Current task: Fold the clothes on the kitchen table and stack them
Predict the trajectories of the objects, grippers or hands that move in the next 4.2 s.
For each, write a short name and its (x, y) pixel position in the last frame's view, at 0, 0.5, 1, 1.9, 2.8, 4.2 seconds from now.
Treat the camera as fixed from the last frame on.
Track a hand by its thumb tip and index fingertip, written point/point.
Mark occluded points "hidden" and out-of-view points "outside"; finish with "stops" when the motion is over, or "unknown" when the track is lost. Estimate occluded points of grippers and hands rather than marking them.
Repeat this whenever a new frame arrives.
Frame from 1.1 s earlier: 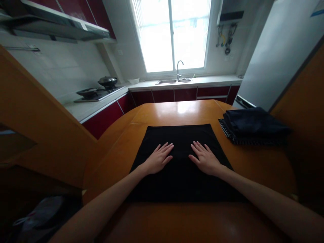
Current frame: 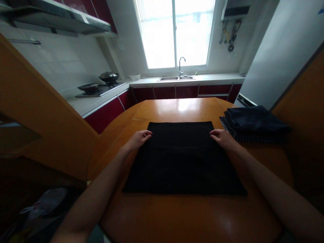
black garment: (182, 157) (183, 157) (183, 162) (183, 164) (183, 168) (184, 168)
left hand: (152, 136)/(153, 135) (151, 130)/(148, 126) (153, 124)/(151, 123) (139, 143)/(138, 142) (120, 186)/(124, 185) (170, 159)/(169, 145)
right hand: (211, 136)/(209, 135) (212, 130)/(213, 127) (206, 122)/(209, 121) (225, 147)/(224, 146) (251, 188)/(242, 188) (199, 154)/(201, 144)

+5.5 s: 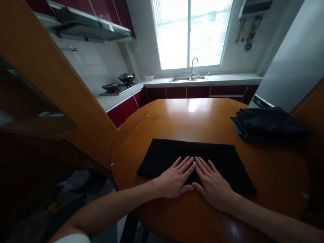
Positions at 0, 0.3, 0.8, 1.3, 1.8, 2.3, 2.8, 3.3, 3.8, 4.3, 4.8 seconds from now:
black garment: (195, 162) (195, 158) (189, 147) (188, 148) stops
left hand: (194, 189)/(198, 164) (195, 178)/(197, 158) (193, 142)/(195, 133) unknown
right hand: (194, 182)/(192, 163) (195, 175)/(192, 158) (198, 142)/(195, 132) (209, 140)/(216, 133) (225, 132)/(225, 133) (228, 133)/(227, 134) (196, 143)/(194, 134) (197, 142)/(199, 133) (197, 142)/(199, 133) (199, 140)/(203, 132) (227, 132)/(228, 127)

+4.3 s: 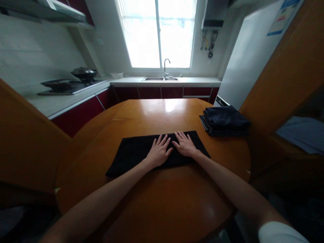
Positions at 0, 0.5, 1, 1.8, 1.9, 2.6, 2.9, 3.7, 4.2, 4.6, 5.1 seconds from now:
black garment: (159, 151) (161, 151) (160, 151) (173, 146) (172, 145) (151, 153) (150, 155) (149, 154) stops
left hand: (172, 148)/(171, 138) (171, 149)/(172, 140) (171, 149)/(172, 140) (172, 147)/(170, 137) (172, 145)/(170, 136) (133, 138)/(133, 134) (141, 142)/(144, 137) (134, 149)/(132, 141) (132, 155)/(130, 140) (133, 148)/(133, 136) (145, 146)/(145, 138)
right hand: (173, 142)/(176, 133) (197, 131)/(198, 126) (195, 138)/(201, 139) (197, 125)/(198, 126) (194, 123)/(195, 123) (131, 151)/(135, 146) (151, 132)/(147, 130) (156, 133)/(158, 136) stops

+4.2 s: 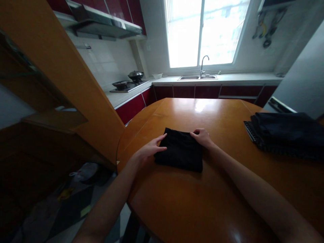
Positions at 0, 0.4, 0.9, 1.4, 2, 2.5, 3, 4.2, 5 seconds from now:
left hand: (169, 148)/(167, 134) (169, 142)/(170, 131) (179, 142)/(179, 134) (184, 170)/(192, 156) (183, 143)/(185, 135) unknown
right hand: (191, 133)/(192, 136) (190, 133)/(191, 135) (190, 133)/(191, 135) (190, 133)/(191, 135) (197, 130)/(197, 134) (196, 166)/(188, 152) (200, 167)/(185, 154) (201, 134)/(199, 136) (202, 134)/(199, 136)

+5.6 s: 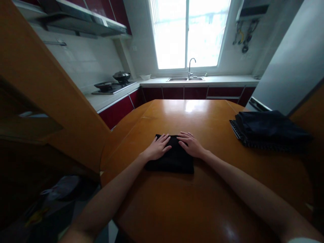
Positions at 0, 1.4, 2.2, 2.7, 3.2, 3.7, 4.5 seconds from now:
black garment: (171, 154) (171, 153) (170, 152) (171, 152) (170, 173) (166, 177) (166, 155)
left hand: (171, 146)/(172, 138) (182, 169)/(183, 147) (158, 140)/(158, 134) (193, 185)/(200, 173) (157, 200)/(161, 177) (150, 204)/(158, 179) (163, 152)/(161, 143)
right hand: (180, 142)/(175, 139) (183, 139)/(179, 136) (187, 135)/(184, 133) (192, 135)/(189, 139) (201, 183)/(196, 187) (186, 152)/(184, 156) (180, 153)/(174, 146)

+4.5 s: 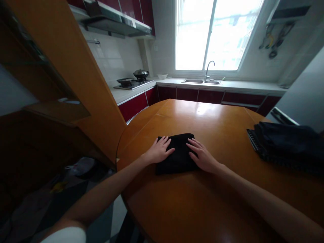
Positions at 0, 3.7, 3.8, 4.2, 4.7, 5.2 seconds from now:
black garment: (176, 153) (293, 136) (297, 135) (288, 135) (293, 134) (305, 135)
left hand: (175, 150)/(172, 141) (282, 127)/(274, 118) (288, 129)/(285, 122) (302, 158)/(312, 151) (289, 151)/(300, 143) (211, 137)/(211, 131)
right hand: (191, 154)/(186, 146) (313, 124)/(318, 125) (311, 120)/(315, 120) (287, 121)/(288, 121) (306, 115)/(308, 116) (230, 133)/(227, 126)

